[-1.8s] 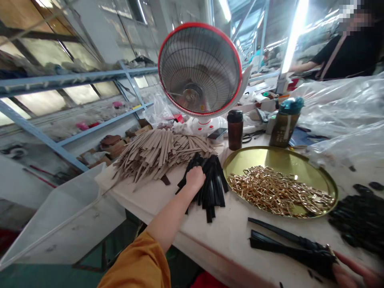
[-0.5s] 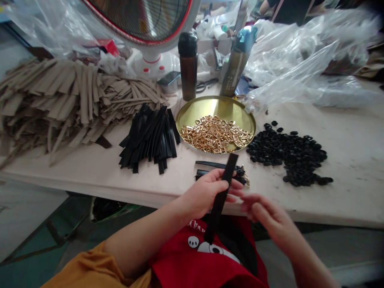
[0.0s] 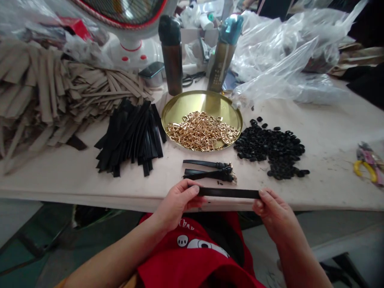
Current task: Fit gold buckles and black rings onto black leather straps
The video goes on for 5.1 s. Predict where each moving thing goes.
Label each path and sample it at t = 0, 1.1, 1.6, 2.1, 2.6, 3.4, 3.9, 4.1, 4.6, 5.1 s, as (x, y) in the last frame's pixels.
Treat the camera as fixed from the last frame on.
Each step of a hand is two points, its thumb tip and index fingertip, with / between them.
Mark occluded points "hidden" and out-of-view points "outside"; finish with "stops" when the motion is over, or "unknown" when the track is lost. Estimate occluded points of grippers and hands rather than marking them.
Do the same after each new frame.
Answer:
black leather strap: (226, 193) (213, 209) (212, 207) (216, 202) (212, 198) (202, 225) (203, 220) (211, 204) (212, 202) (214, 207)
small black ring: hidden hidden (251, 170) (237, 184) (227, 185) (228, 189) (227, 192) (223, 194) (219, 200) (210, 209)
left hand: (200, 189)/(200, 188) (231, 198)/(235, 197) (222, 204)/(224, 207) (222, 202)/(226, 207) (217, 200)/(219, 207) (222, 207)/(226, 217) (218, 203)/(221, 213) (215, 204)/(216, 214) (215, 206)/(213, 211) (214, 216)/(222, 199)
right hand: (260, 190)/(260, 196) (259, 175)/(257, 167) (252, 170)/(254, 173) (242, 186)/(239, 177) (232, 186)/(231, 179) (230, 190)/(229, 179) (233, 196)/(230, 191) (227, 197)/(227, 196) (225, 205)/(225, 196) (223, 204)/(221, 198)

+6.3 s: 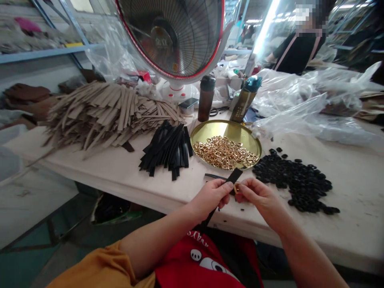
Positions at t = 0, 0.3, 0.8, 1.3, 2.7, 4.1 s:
black leather strap: (222, 192) (218, 193) (219, 198) (218, 203) (231, 214) (237, 207)
gold buckle: (237, 189) (231, 200) (240, 197) (239, 198) (227, 209) hidden
left hand: (234, 183)/(234, 192) (233, 195)/(228, 197) (225, 199)/(227, 201) (220, 205)/(223, 212) (228, 215)/(225, 218) (243, 209)/(239, 214)
right hand: (238, 186)/(240, 191) (229, 205)/(232, 208) (242, 198)/(242, 193) (240, 198)/(239, 192) (233, 214)/(233, 217) (275, 192)/(273, 188)

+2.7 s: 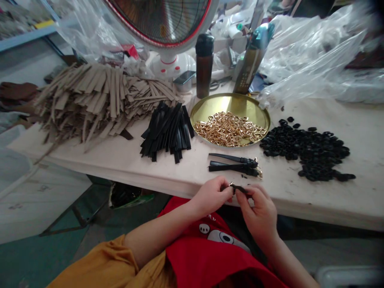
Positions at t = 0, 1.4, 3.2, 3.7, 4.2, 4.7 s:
black leather strap: (236, 190) (243, 183) (252, 183) (251, 182) (246, 186) (242, 189)
gold buckle: (232, 186) hidden hidden (247, 182) (253, 183) (260, 185)
small black ring: hidden (282, 161) (261, 183) hidden hidden hidden
left hand: (233, 191)/(230, 195) (249, 184)/(245, 189) unknown
right hand: (238, 190)/(239, 193) (282, 164)/(280, 160) (266, 178)/(259, 179) (274, 184)/(254, 183) unknown

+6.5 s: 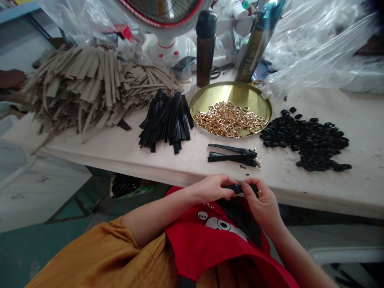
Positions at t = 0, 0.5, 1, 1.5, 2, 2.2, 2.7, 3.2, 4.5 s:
black leather strap: (233, 189) (233, 192) (234, 193) (232, 195) (233, 197) (236, 201) (235, 193) (238, 182) (238, 196)
gold buckle: (259, 191) (258, 194) (256, 196) (255, 196) (259, 201) (262, 206) (257, 198) (259, 188) (261, 199)
small black ring: (238, 189) (238, 193) (235, 193) (234, 195) (235, 197) (238, 201) (238, 193) (240, 182) (240, 197)
left hand: (236, 195)/(238, 191) (237, 197)/(232, 201) (233, 192)/(225, 201) (231, 196)/(225, 203) (231, 197)/(225, 206) (235, 200)/(231, 208) (237, 200)/(230, 207) (238, 188)/(232, 195) (240, 198)/(234, 209)
right hand: (242, 185)/(243, 186) (242, 188)/(241, 188) (239, 192)/(238, 191) (237, 193)/(238, 194) (240, 196)/(237, 187) (242, 201)/(239, 191) (241, 192)/(238, 186) (244, 180)/(240, 176) (242, 194)/(236, 187)

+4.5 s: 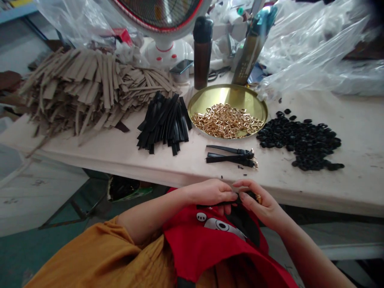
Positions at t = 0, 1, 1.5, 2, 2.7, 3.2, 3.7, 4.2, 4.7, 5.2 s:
black leather strap: (236, 196) (237, 172) (236, 151) (228, 147) stops
gold buckle: (259, 198) (250, 181) (252, 158) (251, 154) (249, 150) stops
black leather strap: hidden hidden hidden (150, 122) (240, 164) (244, 180) (228, 166) (214, 160) (220, 180) (219, 193)
small black ring: hidden hidden hidden hidden hidden hidden hidden hidden (273, 148) (248, 168)
left hand: (238, 198)/(233, 209) (236, 172)/(233, 178) (235, 156)/(228, 156) (156, 111)/(155, 111) (227, 171)/(226, 162) (218, 190)/(230, 185) (220, 167)/(219, 160) (223, 144)/(224, 150) (242, 164)/(244, 167) (240, 174)/(245, 177)
right hand: (240, 194)/(234, 187) (233, 176)/(228, 167) (236, 161)/(236, 150) (239, 159)/(246, 143) (266, 162)/(263, 156) (277, 172)/(276, 162) (259, 183)/(254, 178) (250, 170)/(244, 171) (273, 149)/(271, 145) (251, 167)/(247, 170)

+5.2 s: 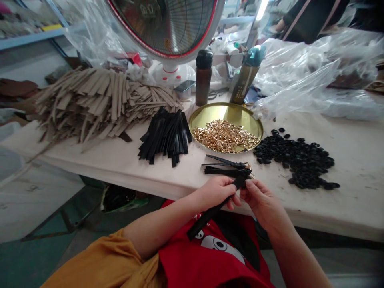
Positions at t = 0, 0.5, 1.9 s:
black leather strap: (216, 208) (227, 196) (227, 197)
small black ring: (245, 183) (238, 189) (237, 193)
left hand: (237, 189)/(242, 193) (230, 197)/(232, 205) (229, 197)/(227, 206)
right hand: (248, 183)/(244, 185) (241, 191)/(240, 186) (240, 194)/(241, 193)

